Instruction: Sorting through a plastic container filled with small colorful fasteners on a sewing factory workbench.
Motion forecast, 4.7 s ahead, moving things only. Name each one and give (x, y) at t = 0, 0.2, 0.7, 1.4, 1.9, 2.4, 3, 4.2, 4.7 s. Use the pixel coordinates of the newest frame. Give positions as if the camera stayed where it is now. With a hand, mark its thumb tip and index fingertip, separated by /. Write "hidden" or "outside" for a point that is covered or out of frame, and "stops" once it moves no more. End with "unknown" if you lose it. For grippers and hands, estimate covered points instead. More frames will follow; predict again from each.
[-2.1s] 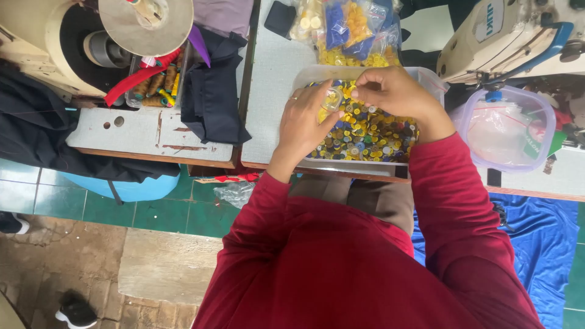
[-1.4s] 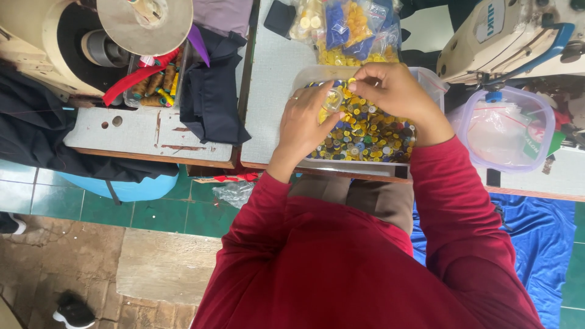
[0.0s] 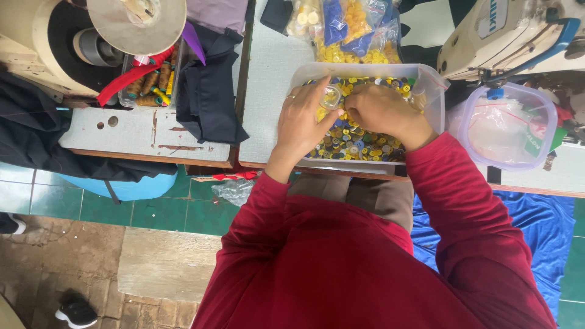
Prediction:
right hand: (352, 111)/(348, 113) (353, 106)/(352, 104) (359, 102)/(356, 101) (355, 93)/(348, 95) (351, 108)/(347, 109) (356, 97)/(352, 95) (345, 111)/(346, 109) (358, 84)/(357, 85) (358, 84)/(350, 83)

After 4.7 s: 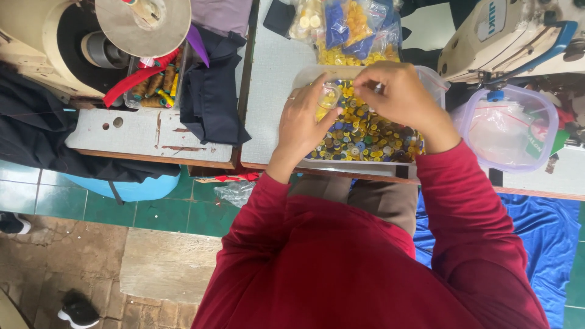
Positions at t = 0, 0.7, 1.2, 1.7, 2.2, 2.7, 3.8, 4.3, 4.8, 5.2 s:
right hand: (359, 86)/(352, 85) (387, 100)/(377, 91) (371, 106)/(361, 111) (362, 114)/(357, 118) (364, 116)/(361, 114) (366, 114)/(364, 112) (345, 124)/(337, 118) (346, 107)/(339, 107) (349, 82)/(345, 79) (345, 89)/(335, 89)

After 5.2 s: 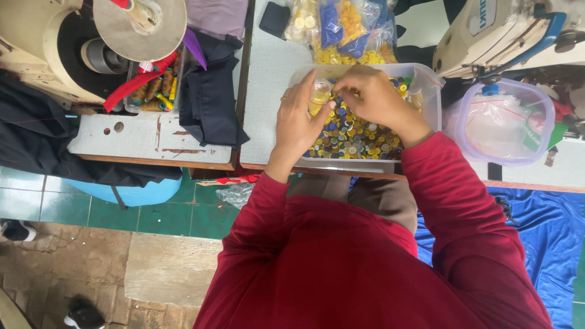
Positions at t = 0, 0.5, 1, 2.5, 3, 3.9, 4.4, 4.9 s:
right hand: (340, 88)/(330, 88) (339, 110)/(332, 110) (341, 102)/(333, 103) (358, 88)/(350, 83) (356, 89)/(349, 87) (369, 84)/(362, 81) (361, 95)/(357, 89) (365, 98)/(362, 101)

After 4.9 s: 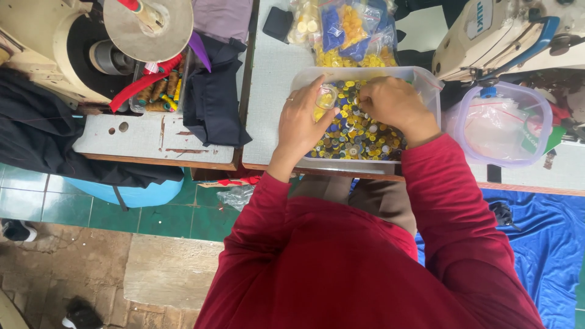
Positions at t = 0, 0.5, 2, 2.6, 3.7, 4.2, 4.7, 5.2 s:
right hand: (367, 99)/(363, 102) (333, 102)/(325, 99) (357, 97)/(351, 98) (356, 92)/(347, 95) (353, 99)/(349, 96) (333, 97)/(323, 94) (348, 116)/(342, 118) (348, 103)/(342, 104)

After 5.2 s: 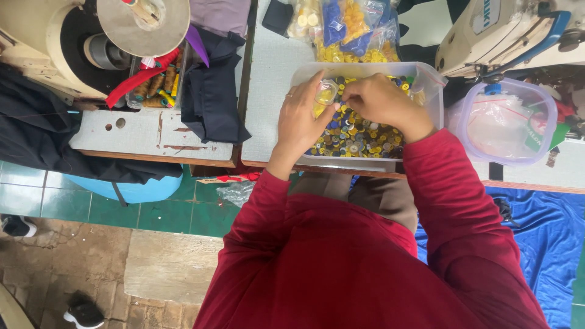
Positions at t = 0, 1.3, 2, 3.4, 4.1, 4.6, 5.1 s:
left hand: (336, 105)/(322, 71) (337, 105)/(322, 71) (336, 104)/(322, 71) (336, 104)/(321, 72) (337, 104)/(323, 72) (338, 113)/(328, 80) (338, 118)/(328, 86)
right hand: (349, 99)/(343, 100) (370, 86)/(361, 83) (364, 99)/(359, 91) (368, 89)/(361, 79) (364, 118)/(360, 115) (358, 105)/(360, 102) (351, 92)/(346, 88)

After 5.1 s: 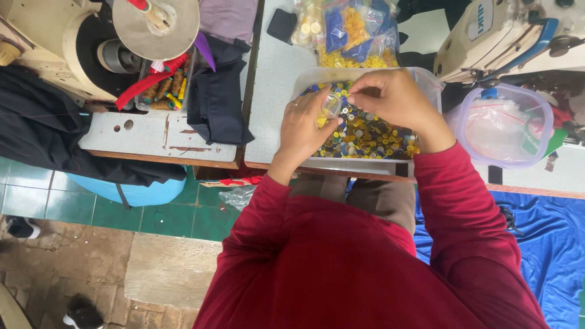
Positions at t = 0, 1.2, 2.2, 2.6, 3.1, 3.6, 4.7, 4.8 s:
small clear jar of yellow buttons: (330, 107) (324, 104) (322, 99) stops
left hand: (339, 121)/(329, 90) (336, 114)/(324, 84) (335, 107)/(320, 81) (331, 104)/(315, 81) stops
right hand: (352, 95)/(347, 91) (341, 90)/(335, 88) (341, 86)/(338, 87) (341, 113)/(333, 114) (338, 109)/(341, 110) (330, 122)/(335, 123) (336, 84)/(337, 83) (336, 102)/(333, 107)

